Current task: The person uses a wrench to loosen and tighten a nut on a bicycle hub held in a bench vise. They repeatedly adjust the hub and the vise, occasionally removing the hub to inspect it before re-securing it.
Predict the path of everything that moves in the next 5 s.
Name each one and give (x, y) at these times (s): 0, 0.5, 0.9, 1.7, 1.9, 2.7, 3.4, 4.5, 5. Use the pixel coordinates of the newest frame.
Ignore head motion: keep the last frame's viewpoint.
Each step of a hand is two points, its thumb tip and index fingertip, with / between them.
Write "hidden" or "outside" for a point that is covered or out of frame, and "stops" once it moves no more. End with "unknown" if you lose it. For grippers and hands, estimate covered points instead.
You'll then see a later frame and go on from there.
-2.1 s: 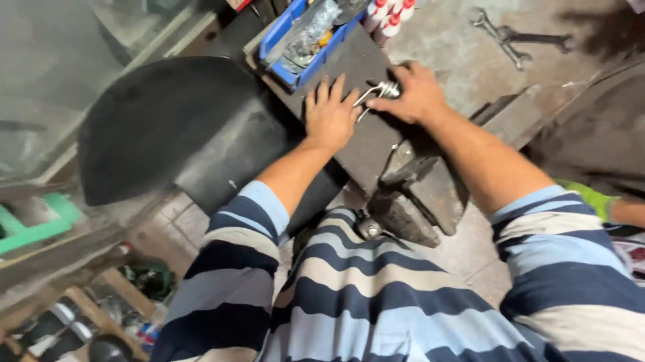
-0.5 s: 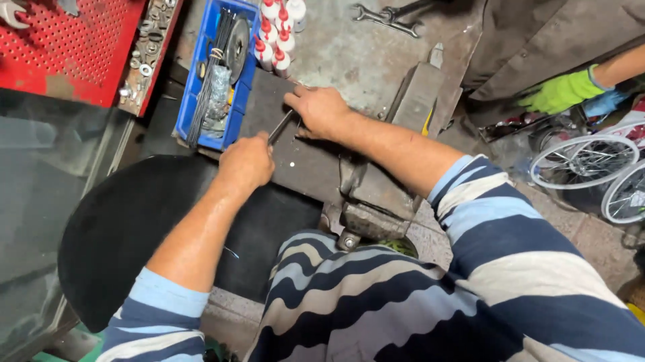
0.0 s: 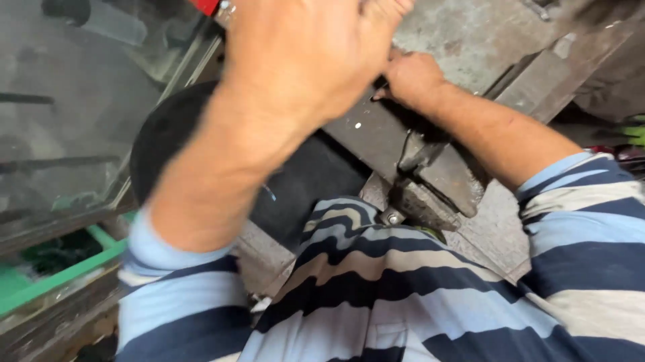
metal bicycle hub: hidden hidden hidden (382, 94) (383, 93) (413, 149) (462, 241) (487, 258) (481, 202)
silver combination wrench: hidden hidden hidden (358, 106) (362, 102) (404, 146) (404, 243) (436, 262) (455, 230)
right hand: (376, 101)/(380, 68) (368, 108)/(380, 78) (367, 108)/(370, 77) (371, 113)/(380, 84) (366, 114)/(378, 83) unknown

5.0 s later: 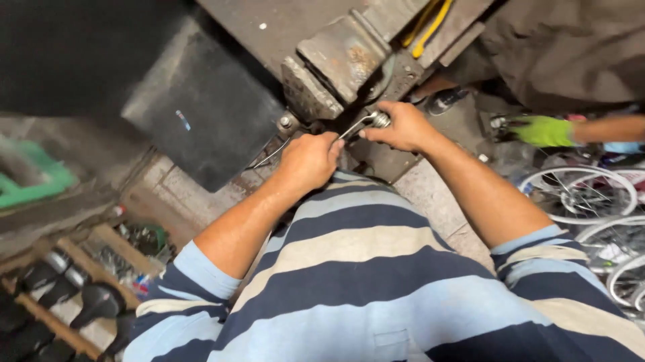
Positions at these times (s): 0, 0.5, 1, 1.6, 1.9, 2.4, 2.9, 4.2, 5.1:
metal bicycle hub: (382, 120) (374, 109) hidden hidden hidden hidden hidden (411, 150) (297, 232)
silver combination wrench: (345, 135) (355, 122) (357, 118) (354, 119) (352, 120) (354, 133) (358, 119) (351, 179) (264, 210)
left hand: (340, 142)/(336, 140) (356, 122)/(346, 134) (357, 124)/(336, 149) (347, 130)/(331, 145) (343, 135)/(331, 148) (351, 143)/(338, 145) (356, 124)/(337, 152) (354, 192)/(344, 191) (277, 245)/(280, 231)
right hand: (362, 131)/(377, 117) (354, 109)/(372, 113) (366, 102)/(376, 119) (371, 115)/(383, 126) (368, 111)/(380, 122) (365, 105)/(374, 109) (369, 106)/(376, 120) (385, 126)/(399, 145) (280, 196)/(273, 195)

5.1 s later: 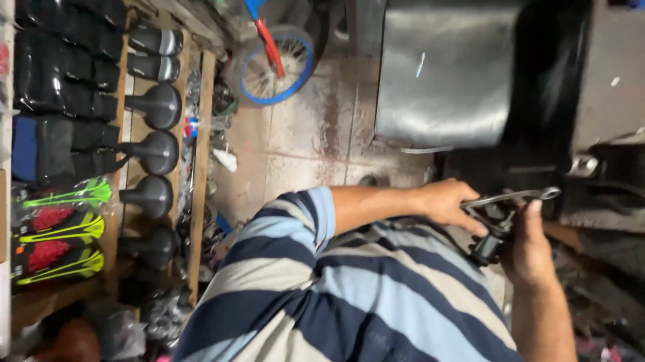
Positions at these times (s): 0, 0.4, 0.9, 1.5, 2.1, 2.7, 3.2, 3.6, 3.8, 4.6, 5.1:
metal bicycle hub: (494, 239) (519, 258) (599, 297) (453, 169) (366, 132) (363, 157) (361, 183) (362, 197) (362, 192) (367, 196) (355, 197)
silver combination wrench: (499, 199) (524, 217) (550, 198) (441, 173) (354, 138) (347, 168) (344, 194) (339, 208) (338, 203) (343, 207) (339, 204)
left hand: (483, 234)/(477, 223) (515, 249)/(508, 241) (544, 227)/(544, 202) (276, 23)/(264, 2) outside outside outside outside outside outside outside
right hand: (536, 205)/(498, 193) (506, 268)/(510, 253) (597, 296)/(585, 275) (452, 166)/(446, 166) (355, 126)/(365, 126) (353, 149)/(349, 155) (356, 172)/(352, 179) (357, 186)/(358, 190) (355, 180)/(356, 184) (359, 185)/(361, 190) (345, 184)/(347, 192)

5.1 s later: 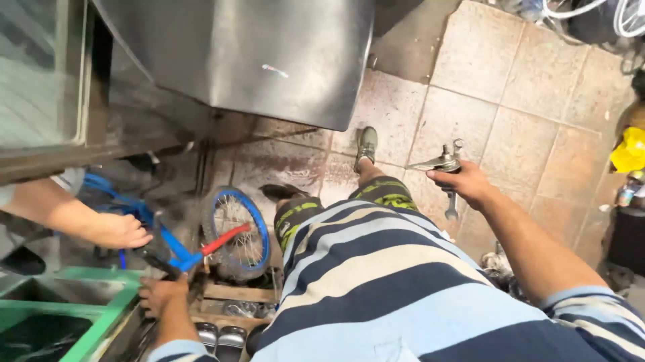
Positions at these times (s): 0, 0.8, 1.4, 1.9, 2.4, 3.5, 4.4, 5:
metal bicycle hub: (447, 166) outside outside outside outside outside outside outside
silver combination wrench: (453, 184) outside outside outside outside outside outside outside
black bicycle handlebar: (163, 274) hidden hidden hidden hidden outside stops
left hand: (187, 271)/(142, 278) (503, 29)/(497, 7) outside outside outside outside outside outside
right hand: (431, 175)/(437, 173) (585, 9)/outside outside outside outside outside outside outside

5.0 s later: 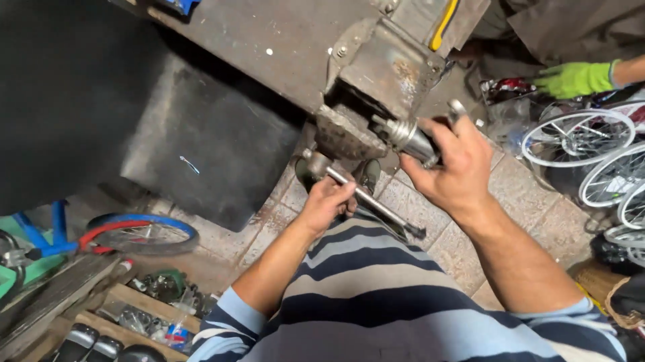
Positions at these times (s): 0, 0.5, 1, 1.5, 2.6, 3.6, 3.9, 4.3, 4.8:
metal bicycle hub: (413, 140) (411, 140) (414, 139) (425, 146) (416, 128) (412, 129) (421, 123) (417, 127) (430, 131)
silver combination wrench: (458, 115) (454, 112) (452, 109) (472, 124) (458, 99) (443, 101) (442, 91) (444, 108) (448, 102)
steel vise handle: (365, 197) (264, 128) (302, 143) (278, 128) (358, 166) (361, 156) (349, 127) (314, 102) (302, 106)
left hand: (353, 182)/(350, 183) (278, 153)/(277, 143) (327, 178)/(330, 175) (290, 167)/(295, 133) (326, 188)/(339, 162) (373, 158)/(375, 163) (366, 150)/(366, 156) (334, 124)/(322, 118) (272, 105)/(261, 97)
right hand: (405, 149)/(422, 125) (403, 153)/(420, 130) (405, 155)/(422, 131) (413, 158)/(431, 136) (403, 144)/(422, 116) (398, 145)/(417, 121) (405, 143)/(423, 124) (414, 143)/(429, 136) (416, 148)/(431, 141)

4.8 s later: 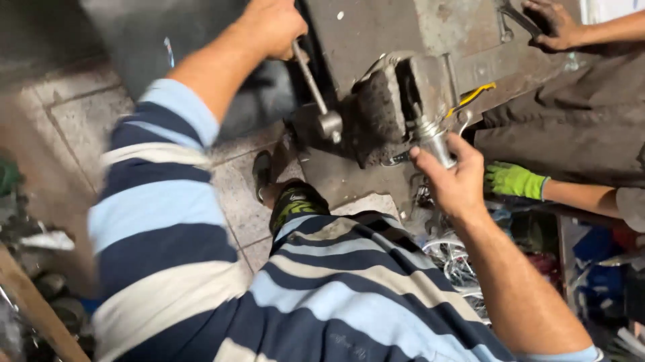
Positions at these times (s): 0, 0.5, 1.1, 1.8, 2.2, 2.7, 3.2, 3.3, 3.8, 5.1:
metal bicycle hub: (433, 144) (428, 141) (426, 142) (425, 138) (435, 133) (423, 134) (419, 134) (420, 135) (422, 134) (411, 132)
silver combination wrench: (463, 127) (458, 125) (452, 129) (457, 126) (465, 118) (456, 126) (453, 128) (453, 126) (454, 129) (441, 126)
steel vise handle: (311, 82) (314, 73) (315, 127) (320, 121) (326, 114) (326, 114) hidden hidden hidden hidden
left hand: (298, 54)/(293, 41) outside/(313, 8) (297, 75)/(302, 90) (396, 53)/(369, 94) (420, 120)/(395, 146) (426, 141)/(382, 159) (406, 142)/(368, 158) (405, 142)/(368, 157) (403, 138)/(369, 156) (385, 65)/(397, 61)
right hand: (415, 150)/(427, 154) (407, 146)/(420, 145) (410, 144)/(422, 155) (408, 141)/(420, 140) (418, 136)/(428, 138) (398, 143)/(420, 133) (398, 142)/(416, 132) (399, 142)/(416, 132) (402, 143)/(415, 132) (392, 145)/(410, 130)

